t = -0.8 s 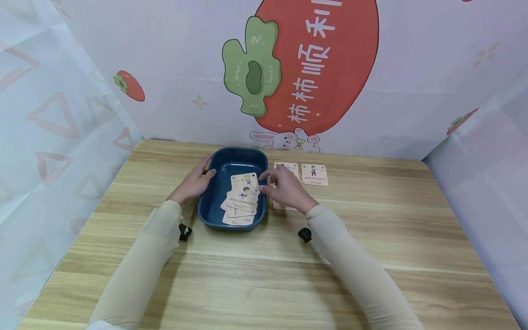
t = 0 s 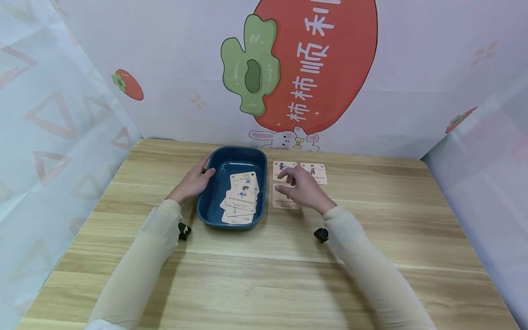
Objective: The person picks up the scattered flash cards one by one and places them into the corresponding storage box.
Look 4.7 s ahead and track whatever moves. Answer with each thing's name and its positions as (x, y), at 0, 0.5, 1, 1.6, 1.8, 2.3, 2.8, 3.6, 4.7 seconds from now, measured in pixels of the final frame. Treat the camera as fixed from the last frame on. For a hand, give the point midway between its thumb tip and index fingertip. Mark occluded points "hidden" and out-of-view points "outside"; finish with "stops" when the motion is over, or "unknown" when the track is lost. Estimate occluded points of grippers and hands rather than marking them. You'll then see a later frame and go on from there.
right hand: (277, 184) (287, 192) (290, 198) (291, 199) (291, 199) (291, 199) (294, 198) (296, 197) (299, 188)

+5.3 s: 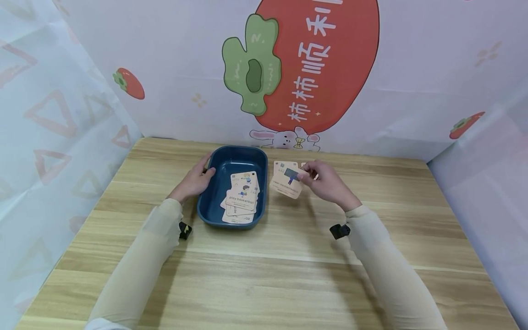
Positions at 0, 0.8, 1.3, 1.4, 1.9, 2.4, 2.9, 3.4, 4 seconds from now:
flash card with child at blackboard: (288, 182) (275, 173) (262, 173) (259, 174) (250, 180) (247, 190) (246, 197) stops
right hand: (300, 178) (287, 172) (273, 171) (270, 171) (259, 176) (255, 186) (254, 192) (253, 193) (255, 189)

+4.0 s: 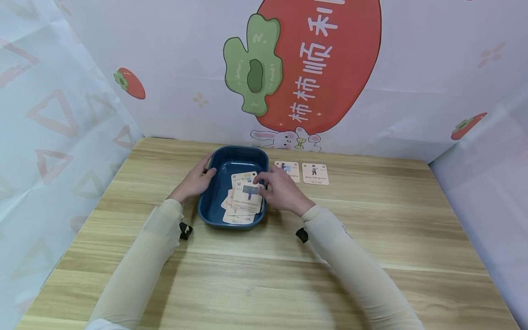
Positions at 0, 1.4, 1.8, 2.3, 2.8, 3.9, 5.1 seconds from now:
right hand: (255, 189) (289, 183) (301, 183) (312, 180) (317, 175) (322, 177) (331, 176)

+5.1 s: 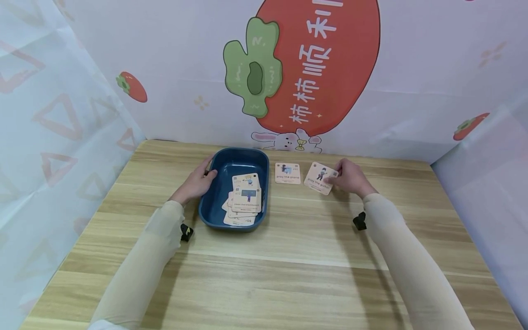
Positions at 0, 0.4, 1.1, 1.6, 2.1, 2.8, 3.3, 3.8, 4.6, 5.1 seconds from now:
flash card with child playing guitar: (321, 178) (321, 176) (318, 175) (311, 172) (301, 173) (275, 177) (261, 181) (251, 185) (247, 204) (247, 204)
right hand: (332, 177) (332, 176) (330, 173) (324, 171) (314, 171) (287, 174) (272, 178) (262, 181) (256, 200) (254, 197)

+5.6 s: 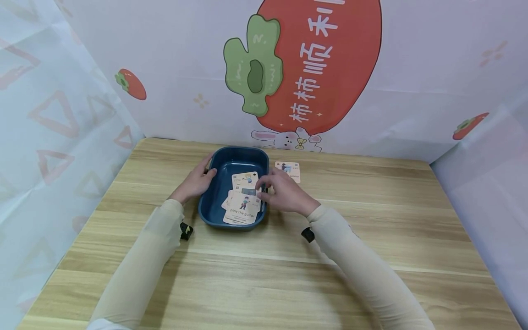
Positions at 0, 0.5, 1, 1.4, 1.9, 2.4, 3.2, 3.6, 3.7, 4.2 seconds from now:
right hand: (257, 194) (266, 188) (281, 181) (288, 178) (292, 176) (293, 174) (294, 173) (296, 173) (297, 173) (301, 173)

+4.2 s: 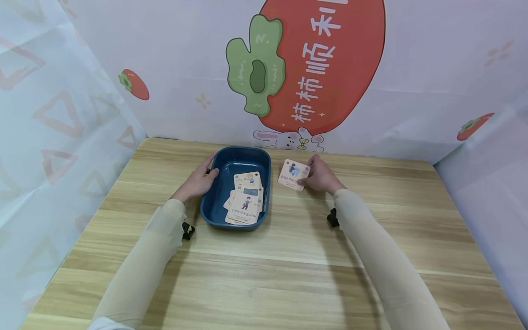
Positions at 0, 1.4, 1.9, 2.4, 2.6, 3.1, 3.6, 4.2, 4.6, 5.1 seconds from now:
flash card with child playing piano: (294, 174) (294, 173) (285, 173) (264, 181) (259, 183) (250, 196) (250, 196) (251, 197) (247, 204) (240, 207)
right hand: (304, 174) (308, 174) (298, 174) (277, 181) (271, 183) (260, 192) stops

